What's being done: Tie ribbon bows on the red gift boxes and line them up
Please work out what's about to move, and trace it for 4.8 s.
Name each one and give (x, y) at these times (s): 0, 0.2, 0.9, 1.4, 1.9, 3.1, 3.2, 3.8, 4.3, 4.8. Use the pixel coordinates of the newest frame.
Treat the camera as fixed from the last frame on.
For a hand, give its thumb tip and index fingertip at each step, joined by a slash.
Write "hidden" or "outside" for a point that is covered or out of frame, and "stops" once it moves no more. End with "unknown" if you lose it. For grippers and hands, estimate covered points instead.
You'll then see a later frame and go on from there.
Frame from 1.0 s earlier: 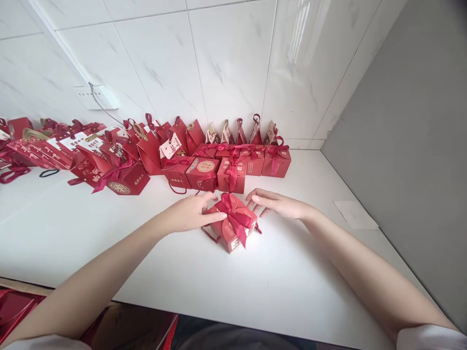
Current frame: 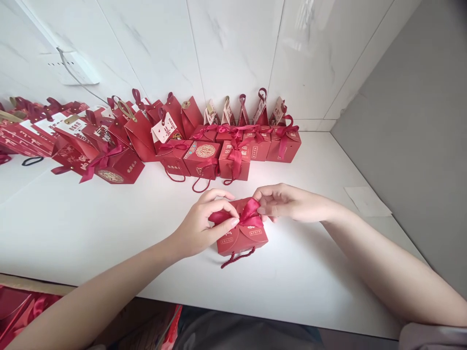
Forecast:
red gift box with satin bow, rope handles and white double-happiness panel: (241, 227) (242, 227) (235, 220) (231, 219) (231, 219) (243, 206) (244, 206) (238, 211) (238, 206) (238, 206)
left hand: (235, 220)/(237, 221) (238, 221)/(236, 221) (227, 207)/(227, 210) (209, 195)/(197, 208) (213, 208)/(201, 217) (223, 204)/(218, 216) (222, 202)/(215, 216) (216, 222)/(209, 237) (217, 221)/(214, 234) (219, 224)/(213, 233)
right hand: (257, 211)/(256, 214) (255, 210)/(260, 214) (249, 189)/(254, 193) (251, 208)/(250, 203) (252, 209)/(260, 209) (254, 184)/(260, 193) (254, 187)/(259, 194) (251, 197)/(251, 200) (254, 192)/(266, 200) (253, 185)/(264, 196)

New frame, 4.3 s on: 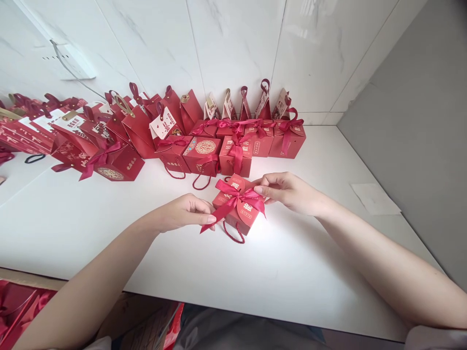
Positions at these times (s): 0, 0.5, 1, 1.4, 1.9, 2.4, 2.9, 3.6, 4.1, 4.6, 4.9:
red gift box with satin bow, rope handles and white double-happiness panel: (238, 204) (238, 204) (237, 205) (238, 204) (256, 197) (269, 180) (280, 189) (283, 194) (285, 194) (281, 195) (280, 196)
left hand: (217, 221)/(213, 234) (218, 222)/(213, 232) (207, 238)/(208, 238) (218, 225)/(226, 188) unknown
right hand: (254, 190)/(267, 198) (254, 183)/(266, 194) (257, 180)/(261, 186) (257, 192)/(255, 192) (273, 176)/(262, 178) (303, 163)/(292, 162) (314, 167)/(308, 181) (316, 184)/(309, 204) (314, 200)/(323, 216) (308, 203)/(322, 219) (307, 205)/(325, 220)

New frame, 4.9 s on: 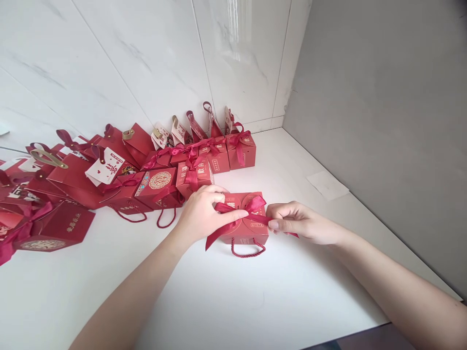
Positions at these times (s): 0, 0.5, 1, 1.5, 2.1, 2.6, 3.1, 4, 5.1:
left hand: (243, 215)/(231, 211) (244, 215)/(228, 215) (244, 215)/(228, 215) (238, 200)/(224, 215) (238, 224)/(236, 218) (243, 227)/(239, 219) (247, 224)/(237, 217) (248, 223)/(237, 218) (244, 207)/(227, 215)
right hand: (269, 224)/(290, 233) (270, 226)/(288, 238) (273, 226)/(284, 240) (275, 229)/(292, 236) (292, 250)/(301, 262) (297, 260)/(296, 259) (282, 191)/(282, 202) (265, 231)/(250, 214) (280, 205)/(265, 202)

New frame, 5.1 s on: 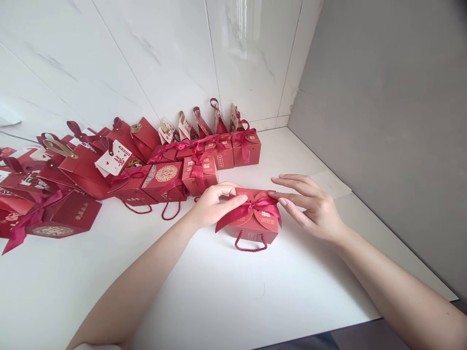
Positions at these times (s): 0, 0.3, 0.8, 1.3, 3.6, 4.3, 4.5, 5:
red gift box with satin bow, rope handles and white double-happiness panel: (252, 216) (252, 216) (252, 216) (252, 216) (244, 189) stops
red gift box with round gold emblem on top: (164, 182) (164, 182) (164, 182) (164, 182) (164, 182) (164, 186) (164, 187) (147, 191)
dark red gift box with small gold text and rope handle: (133, 188) (133, 188) (133, 188) (133, 188) (133, 188) (133, 188) (119, 192) (116, 206)
left hand: (248, 200)/(231, 208) (248, 200)/(233, 209) (246, 198)/(231, 203) (240, 192)/(236, 190) (239, 208)/(229, 177) (173, 171)/(164, 157) (176, 171)/(164, 158) (157, 178)/(135, 157)
right hand: (283, 200)/(269, 196) (282, 200)/(269, 196) (282, 201)/(269, 197) (282, 201)/(269, 197) (251, 210)/(249, 175) (251, 209)/(246, 177) stops

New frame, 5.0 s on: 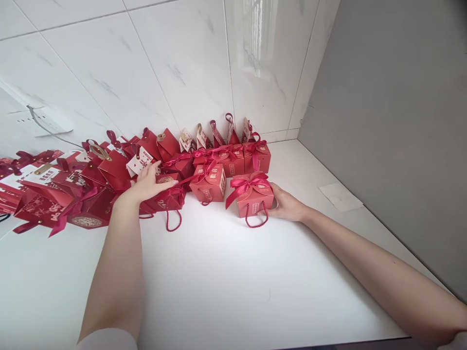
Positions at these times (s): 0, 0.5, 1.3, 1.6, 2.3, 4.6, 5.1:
red gift box with satin bow, rope handles and white double-happiness panel: (252, 195) (253, 195) (252, 196) (253, 195) (250, 194) (240, 195) (239, 188)
red gift box with round gold emblem on top: (167, 192) (155, 193) (151, 192) stops
red gift box with satin bow and gold lettering: (209, 183) (205, 185) (188, 189) (186, 187) stops
dark red gift box with small gold text and rope handle: (141, 202) (124, 203) (122, 205) stops
left hand: (176, 180)/(159, 161) (219, 193)/(216, 168) (208, 191)/(198, 164) (203, 185)/(192, 163) (240, 222)/(236, 179) unknown
right hand: (260, 214)/(255, 184) (259, 214)/(255, 184) (259, 214)/(256, 183) (260, 214)/(255, 184) (256, 213)/(256, 179) (252, 201)/(252, 170) (250, 207)/(248, 174)

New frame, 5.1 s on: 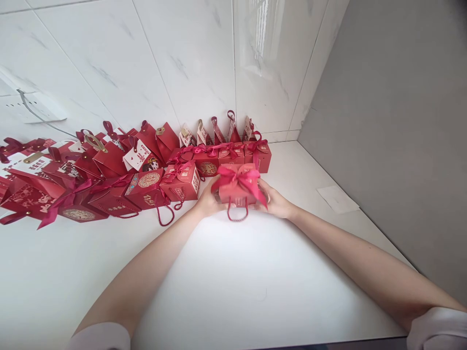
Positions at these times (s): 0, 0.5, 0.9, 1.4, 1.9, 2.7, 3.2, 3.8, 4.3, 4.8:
red gift box with satin bow, rope handles and white double-happiness panel: (239, 186) (240, 181) (239, 184) (245, 174) (234, 177) (239, 177) (227, 176) (236, 183) (235, 184) (233, 193)
left hand: (229, 197)/(229, 175) (223, 188)/(233, 184) (223, 194)/(233, 179) (232, 189)/(224, 170) (218, 181)/(228, 178) (223, 185)/(226, 175) (217, 179)/(228, 177) (218, 178)/(247, 193) (217, 177)/(246, 190) (206, 180)/(215, 170)
right hand: (249, 206)/(248, 173) (255, 188)/(244, 179) (252, 191)/(244, 179) (247, 194)/(264, 169) (247, 194)/(250, 175) (248, 199)/(264, 169) (246, 204)/(258, 173) (249, 197)/(255, 171) (249, 195)/(255, 169) (257, 187)/(254, 178)

